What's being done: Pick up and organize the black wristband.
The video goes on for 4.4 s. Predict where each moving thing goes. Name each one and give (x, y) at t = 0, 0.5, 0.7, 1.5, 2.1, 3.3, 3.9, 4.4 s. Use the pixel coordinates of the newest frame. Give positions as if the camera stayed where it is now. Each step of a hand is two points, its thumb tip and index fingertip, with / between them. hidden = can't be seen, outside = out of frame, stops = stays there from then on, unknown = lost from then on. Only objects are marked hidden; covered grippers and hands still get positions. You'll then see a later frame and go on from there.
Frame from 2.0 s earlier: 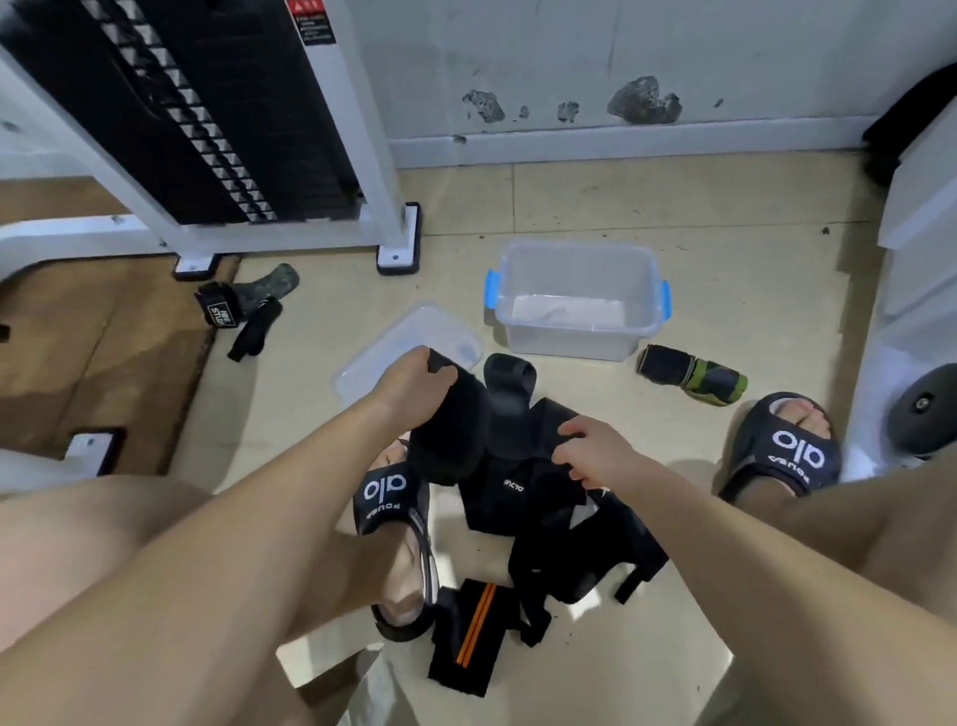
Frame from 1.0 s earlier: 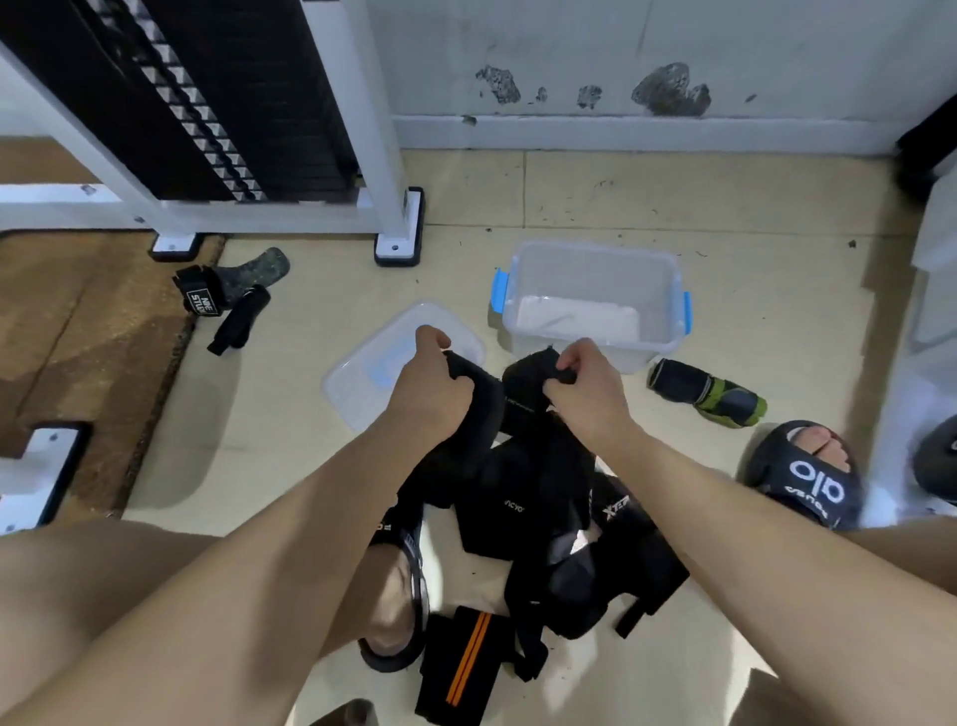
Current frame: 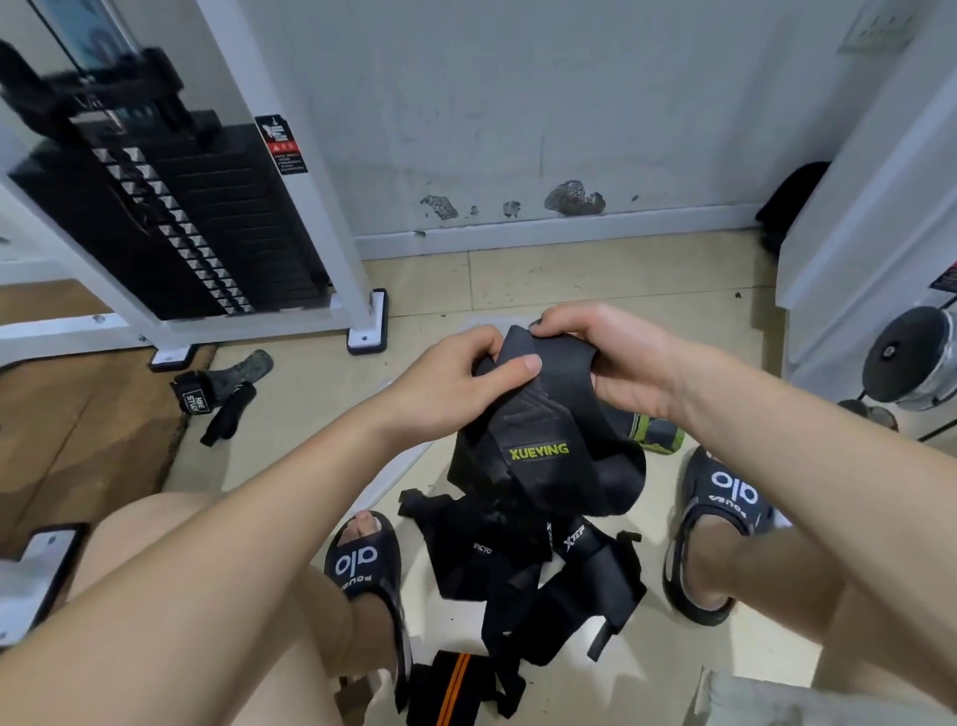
black XUEYING wrist wrap: (476, 449) (465, 419) (469, 392) (451, 393) (464, 372) (466, 335) (477, 279) (461, 293)
black XUEYING wrist wrap: (556, 434) (531, 421) (542, 392) (507, 368) (542, 356) (546, 340) (556, 347) (534, 357)
left hand: (536, 352)/(500, 376) (504, 339)/(490, 351) (474, 322)/(483, 335) (494, 274)/(487, 300) (464, 249)/(451, 299) (458, 313)/(464, 221) (453, 278)/(452, 206) (454, 269)/(435, 204)
right hand: (531, 337)/(517, 353) (526, 345)/(516, 334) (558, 317)/(553, 315) (508, 343)/(503, 336) (513, 321)/(518, 320) (541, 279)/(519, 261) (546, 304)/(522, 284) (512, 293)/(499, 314)

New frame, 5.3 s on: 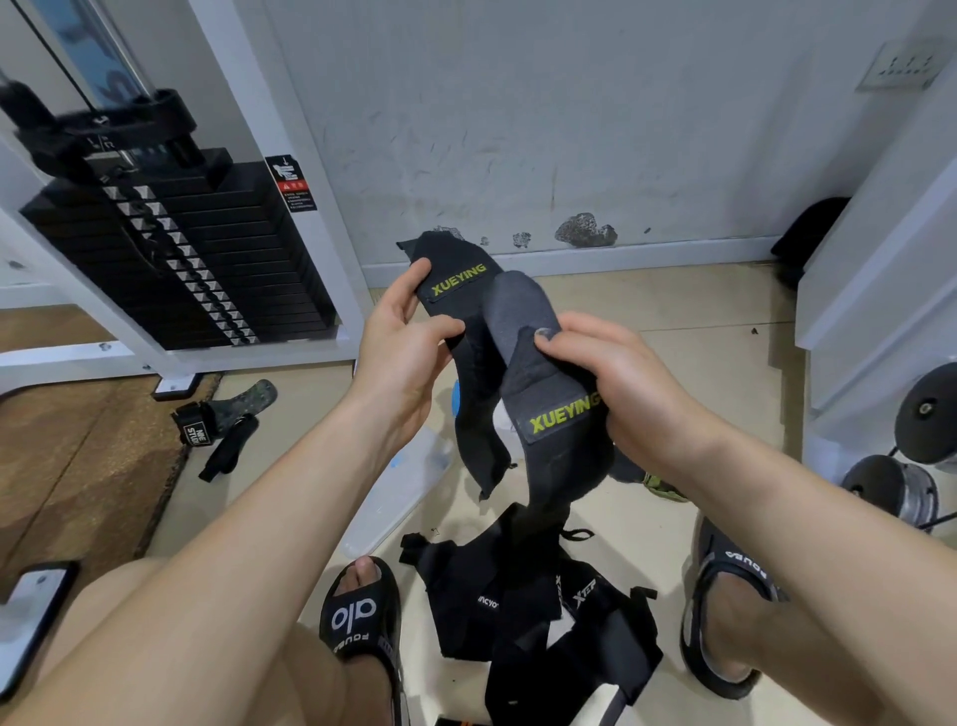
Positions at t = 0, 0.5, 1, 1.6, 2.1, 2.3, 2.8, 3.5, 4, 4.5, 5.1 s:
black XUEYING wrist wrap: (471, 352) (475, 346) (483, 291) (476, 281) (520, 307) (515, 304) (507, 310) (494, 419) (486, 431) (487, 413) (485, 451)
black XUEYING wrist wrap: (556, 422) (549, 436) (539, 436) (519, 415) (522, 418) (526, 412) (517, 406) (527, 426) (524, 410) (521, 413) (535, 427)
left hand: (456, 333)/(431, 263) (463, 325)/(447, 264) (489, 322)/(451, 261) (480, 311)/(443, 253) (487, 313)/(487, 279) (488, 313)/(483, 278) (491, 308)/(483, 272) (512, 319)/(482, 289) (509, 337)/(497, 300) (495, 331)/(490, 286) (510, 332)/(496, 304)
right hand: (536, 343)/(533, 366) (528, 362)/(519, 383) (521, 366)/(507, 384) (525, 377)/(532, 384) (524, 368)/(518, 365) (522, 374)/(519, 368) (514, 357)/(515, 363) (521, 360)/(507, 365) (518, 359)/(503, 364) (515, 369)/(495, 374) (526, 344)/(519, 355)

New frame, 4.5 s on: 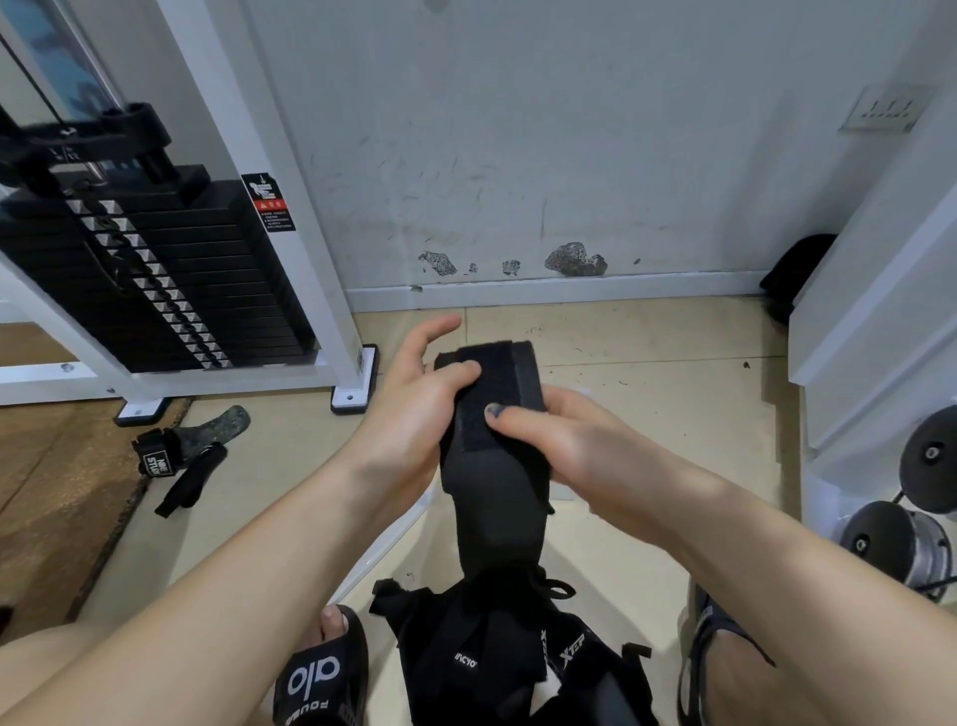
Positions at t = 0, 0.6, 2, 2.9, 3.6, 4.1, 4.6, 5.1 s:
black XUEYING wrist wrap: (461, 457) (457, 500) (466, 503) (477, 511) (497, 498) (499, 494) (501, 492) (494, 501)
black XUEYING wrist wrap: (499, 457) (515, 473) (536, 419) (506, 396) (501, 373) stops
left hand: (472, 364)/(468, 314) (488, 366)/(475, 334) (493, 368)/(501, 391) (490, 339)/(507, 346) (472, 310)/(497, 335) (480, 330)/(517, 334) (458, 314)/(511, 330) (456, 331)/(473, 304)
right hand: (493, 407)/(470, 412) (506, 380)/(498, 391) (544, 379)/(544, 340) (531, 367)/(542, 348) (532, 369)/(559, 347) (527, 380)/(550, 351) (525, 355)/(566, 390) (522, 366)/(557, 393)

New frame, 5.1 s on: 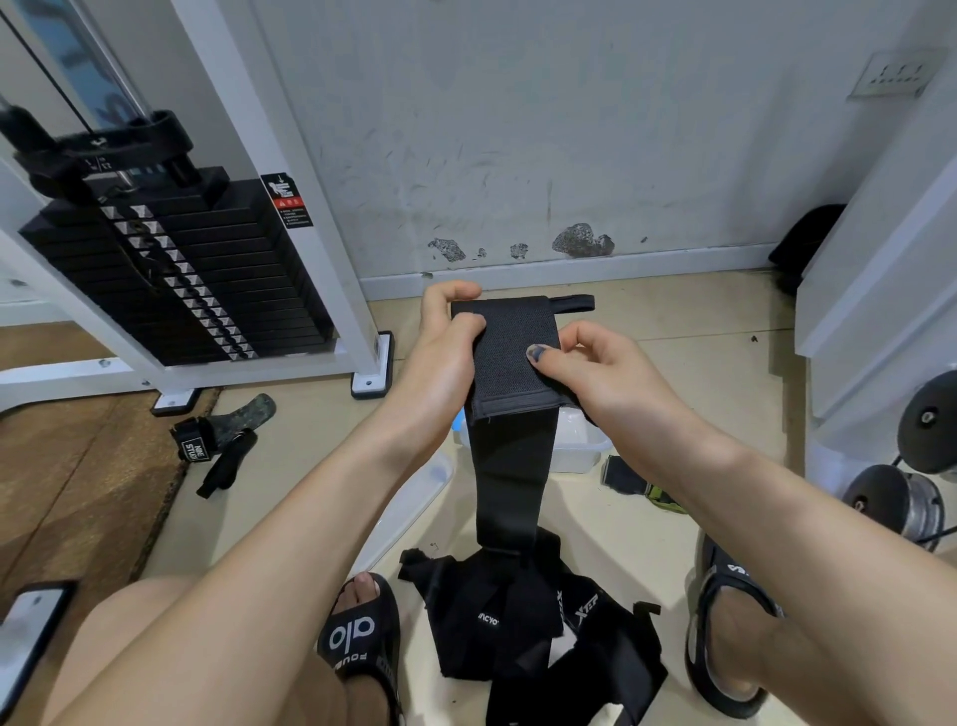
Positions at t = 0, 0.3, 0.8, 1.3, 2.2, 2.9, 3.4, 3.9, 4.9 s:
black XUEYING wrist wrap: (511, 467) (512, 472) (495, 470) (508, 469) (514, 472) (510, 471) (517, 469) (541, 486) (579, 475)
black XUEYING wrist wrap: (511, 359) (511, 363) (525, 372) (531, 374) (535, 385) (526, 375) (528, 379) (538, 390) (540, 379)
left hand: (472, 318)/(486, 293) (479, 320)/(495, 301) (490, 333)/(517, 311) (496, 336)/(525, 320) (518, 332)/(531, 305) (521, 313)/(520, 310) (523, 320)/(525, 313) (537, 334)/(540, 324) (522, 316)/(520, 326)
right hand: (533, 347)/(565, 371) (531, 358)/(565, 368) (565, 317)/(575, 326) (590, 318)/(609, 310) (551, 334)/(543, 328) (550, 349)/(549, 321) (558, 332)/(553, 328) (559, 332)/(574, 343) (554, 340)/(553, 312)

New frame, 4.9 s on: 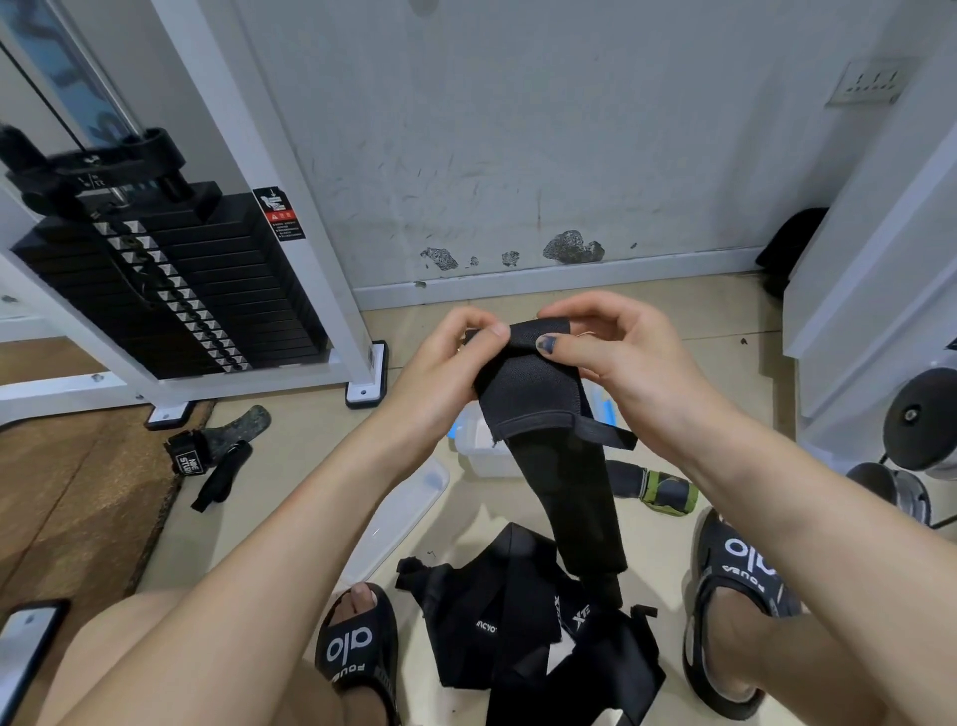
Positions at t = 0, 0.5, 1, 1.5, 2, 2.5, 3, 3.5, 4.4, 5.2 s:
black XUEYING wrist wrap: (568, 479) (489, 474) (538, 473) (519, 461) (528, 455) (505, 439) (504, 446) (510, 455) (517, 445) (529, 439)
black XUEYING wrist wrap: (528, 386) (520, 384) (528, 389) (526, 379) (521, 372) (522, 364) (515, 363) (516, 358) (512, 350) (526, 366)
left hand: (509, 325)/(508, 334) (510, 343)/(512, 330) (506, 360)/(514, 343) (514, 335)/(518, 340) (513, 352)/(516, 329) (508, 330)/(515, 334) (499, 327)/(498, 332) (508, 326)/(508, 324) (499, 338)/(494, 321) (517, 365)/(526, 338)
right hand: (541, 348)/(540, 321) (545, 351)/(539, 319) (533, 361)/(525, 342) (537, 369)/(532, 335) (538, 349)/(529, 337) (539, 354)/(535, 320) (571, 353)/(591, 331) (535, 380)/(523, 371) (560, 369)/(555, 319) (544, 336)/(535, 328)

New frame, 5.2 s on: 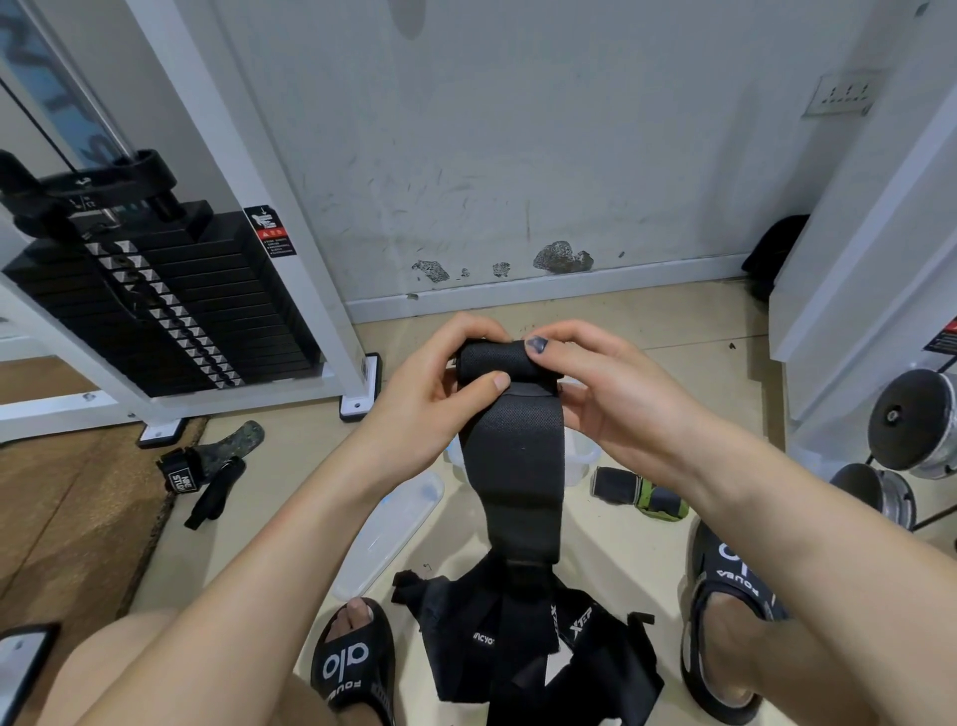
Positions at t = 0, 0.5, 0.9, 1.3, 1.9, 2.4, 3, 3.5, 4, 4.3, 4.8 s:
black XUEYING wrist wrap: (516, 449) (519, 442) (498, 458) (519, 442) (491, 465) (520, 446) (532, 447) (538, 453) (522, 448) (525, 443) (526, 438)
black XUEYING wrist wrap: (511, 377) (515, 375) (506, 376) (511, 374) (499, 383) (530, 404) (525, 397) (520, 370) (509, 375) (516, 376) (525, 366)
left hand: (503, 377)/(511, 350) (501, 330)/(509, 346) (498, 358)/(504, 340) (500, 369)/(505, 345) (486, 350)/(503, 361) (520, 389)/(519, 376) (511, 393)/(512, 365) (509, 364)/(504, 350) (497, 349)/(500, 345) (499, 369)/(505, 344) (496, 326)/(525, 349)
right hand: (529, 348)/(520, 340) (525, 377)/(531, 345) (526, 356)/(522, 322) (525, 365)/(520, 338) (512, 395)/(509, 349) (555, 331)/(532, 352) (522, 342)/(517, 370) (518, 336)/(520, 347) (510, 365)/(512, 330) (530, 329)/(514, 346) (535, 333)/(525, 330)

